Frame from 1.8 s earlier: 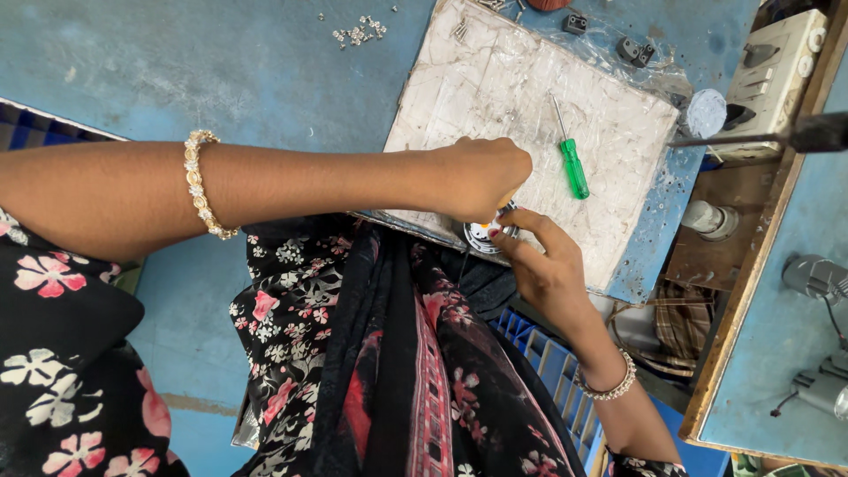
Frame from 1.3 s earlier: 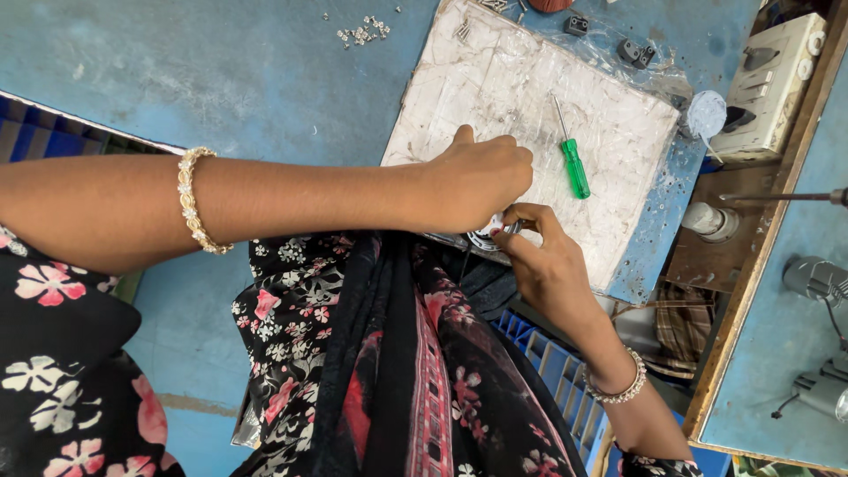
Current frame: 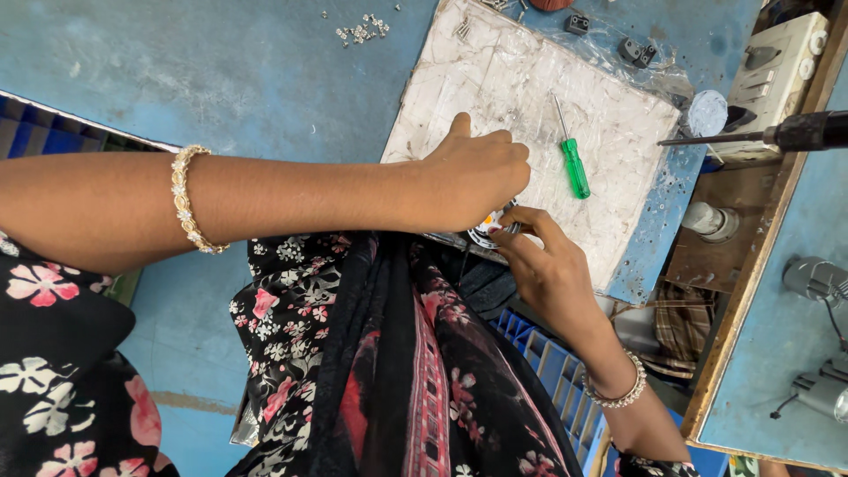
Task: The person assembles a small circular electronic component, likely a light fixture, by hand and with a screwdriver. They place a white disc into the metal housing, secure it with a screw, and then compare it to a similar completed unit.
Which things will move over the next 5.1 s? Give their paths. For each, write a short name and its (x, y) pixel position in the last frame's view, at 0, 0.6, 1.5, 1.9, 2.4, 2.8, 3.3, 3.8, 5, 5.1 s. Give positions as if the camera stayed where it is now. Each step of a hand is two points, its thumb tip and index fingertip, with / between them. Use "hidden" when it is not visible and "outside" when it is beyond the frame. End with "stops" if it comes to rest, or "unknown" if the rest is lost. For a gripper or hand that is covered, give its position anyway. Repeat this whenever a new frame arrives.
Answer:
round metal light housing with white LED disc: (492, 225) (491, 219) (491, 220) (488, 220) (488, 247) stops
left hand: (490, 200)/(496, 191) (491, 195)/(500, 181) (494, 193)/(496, 185) (482, 253)/(519, 191) (469, 278)/(482, 235) (478, 276)/(485, 209) (479, 272)/(479, 205) (478, 272)/(478, 203) (470, 275)/(489, 225) (473, 258)/(492, 234)
right hand: (501, 250)/(493, 235) (497, 245)/(492, 227) (498, 249)/(495, 230) (492, 255)/(493, 237) (527, 263)/(519, 243) (495, 257)/(493, 230) (495, 258)/(495, 235) (491, 256)/(491, 233) (513, 258)/(508, 227) (526, 256)/(525, 204)

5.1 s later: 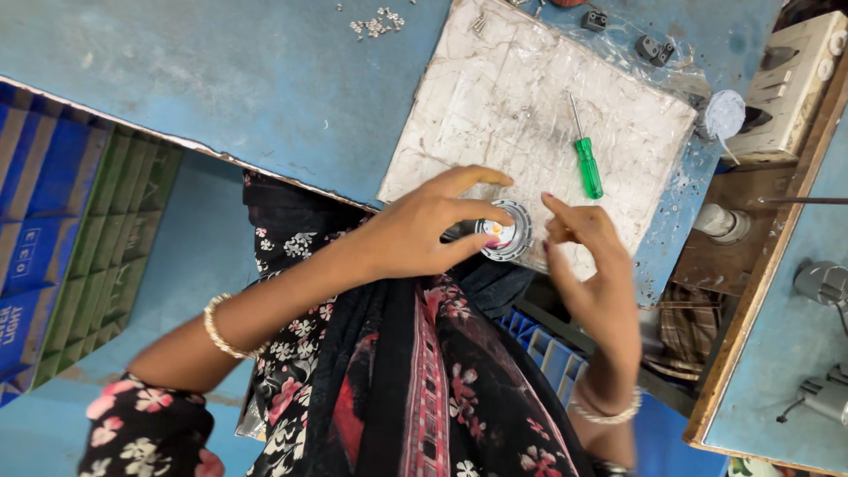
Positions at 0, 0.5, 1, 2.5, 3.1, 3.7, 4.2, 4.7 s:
round metal light housing with white LED disc: (501, 231) (512, 245) (505, 241) (509, 237) (510, 229) (510, 232) (513, 240) (509, 239)
left hand: (489, 247)/(509, 222) (492, 240)/(510, 219) (489, 234)/(519, 210) (491, 228)/(502, 215) (494, 217)/(499, 204) (490, 222)/(499, 211) (493, 232)/(508, 221) (500, 229)/(508, 219)
right hand: (544, 245)/(545, 191) (471, 258)/(502, 189) (467, 254)/(504, 202) (470, 252)/(512, 201) (483, 253)/(507, 237) (487, 257)/(505, 238) (486, 260)/(502, 241) (484, 264)/(503, 245)

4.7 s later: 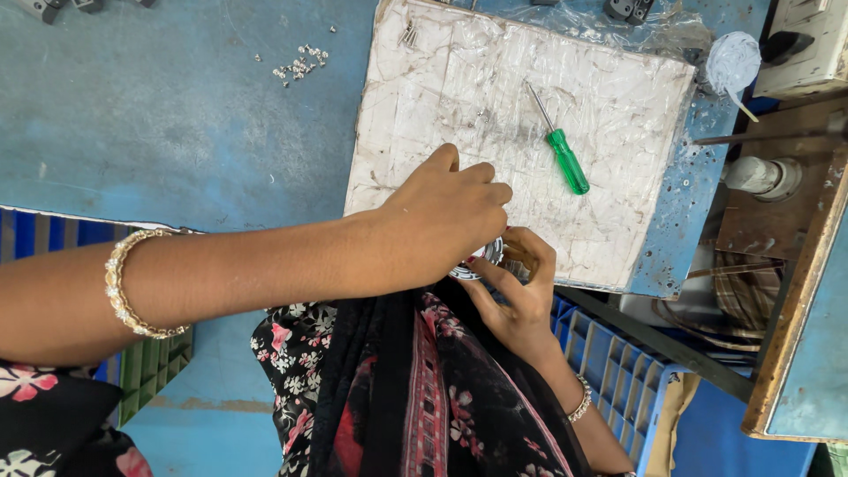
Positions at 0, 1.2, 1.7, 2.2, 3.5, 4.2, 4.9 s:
left hand: (463, 248)/(469, 237) (448, 245)/(457, 236) (449, 246)/(448, 226) (449, 251)/(445, 229) (460, 283)/(457, 204) (455, 281)/(469, 223) (457, 282)/(464, 226)
right hand: (464, 279)/(477, 260) (460, 272)/(473, 244) (460, 272)/(470, 246) (457, 273)/(469, 247) (475, 285)/(476, 241) (477, 287)/(482, 253) (478, 281)/(491, 230)

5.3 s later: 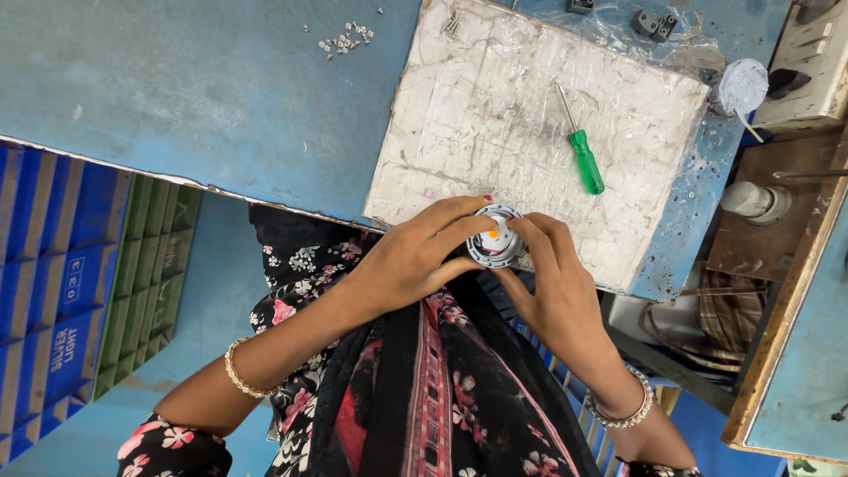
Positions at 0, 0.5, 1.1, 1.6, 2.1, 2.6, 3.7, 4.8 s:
left hand: (477, 268)/(491, 221) (477, 268)/(491, 220) (479, 267)/(493, 219) (496, 270)/(486, 203) (489, 264)/(485, 203) (482, 261)/(485, 209) (482, 260)/(479, 208) (469, 256)/(476, 203)

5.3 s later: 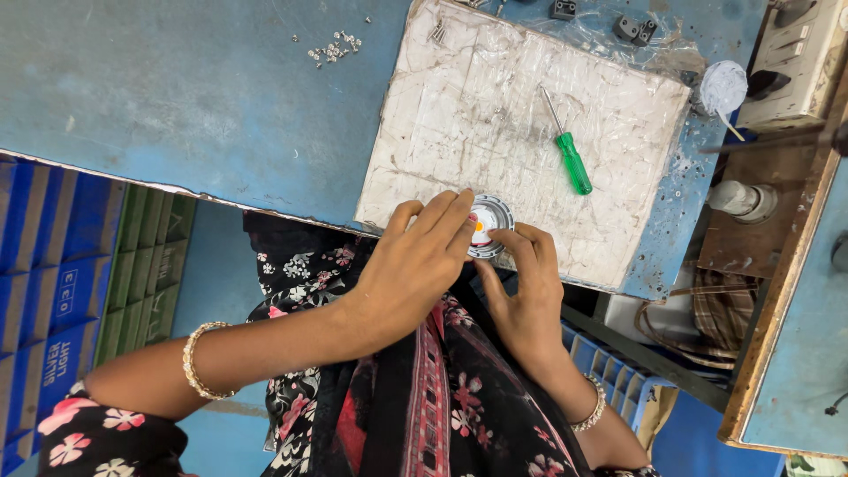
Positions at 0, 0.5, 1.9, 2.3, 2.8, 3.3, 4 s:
round metal light housing with white LED disc: (485, 227) (487, 228) (486, 227) (497, 242) (498, 252) (492, 251) (486, 241)
left hand: (448, 260)/(468, 210) (460, 262)/(473, 219) (464, 232)/(476, 211) (472, 234)/(481, 213) (478, 237)/(488, 221) (476, 233)/(492, 212) (468, 236)/(477, 221)
right hand: (480, 262)/(496, 232) (466, 273)/(503, 216) (464, 255)/(505, 195) (468, 253)/(499, 199) (465, 255)/(501, 195) (461, 258)/(498, 201) (455, 262)/(468, 240)

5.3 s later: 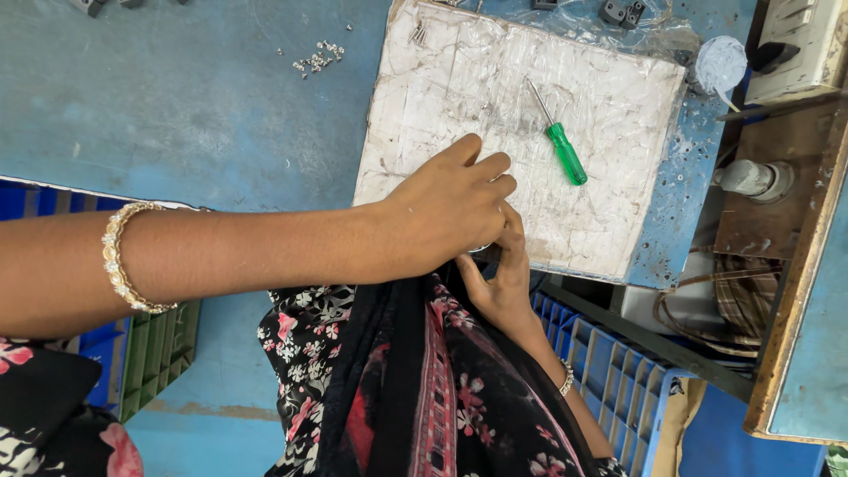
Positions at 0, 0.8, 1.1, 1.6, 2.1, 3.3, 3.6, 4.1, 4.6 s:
round metal light housing with white LED disc: (478, 245) (471, 236) (472, 237) (473, 235) (475, 230) (475, 216) stops
left hand: (471, 228)/(487, 232) (473, 221)/(467, 220) (474, 225)/(472, 218) (466, 223)/(467, 217) (482, 221)/(475, 217) (459, 215)/(472, 204) (456, 212)/(469, 203) (457, 212)/(477, 204) (460, 215)/(479, 202)

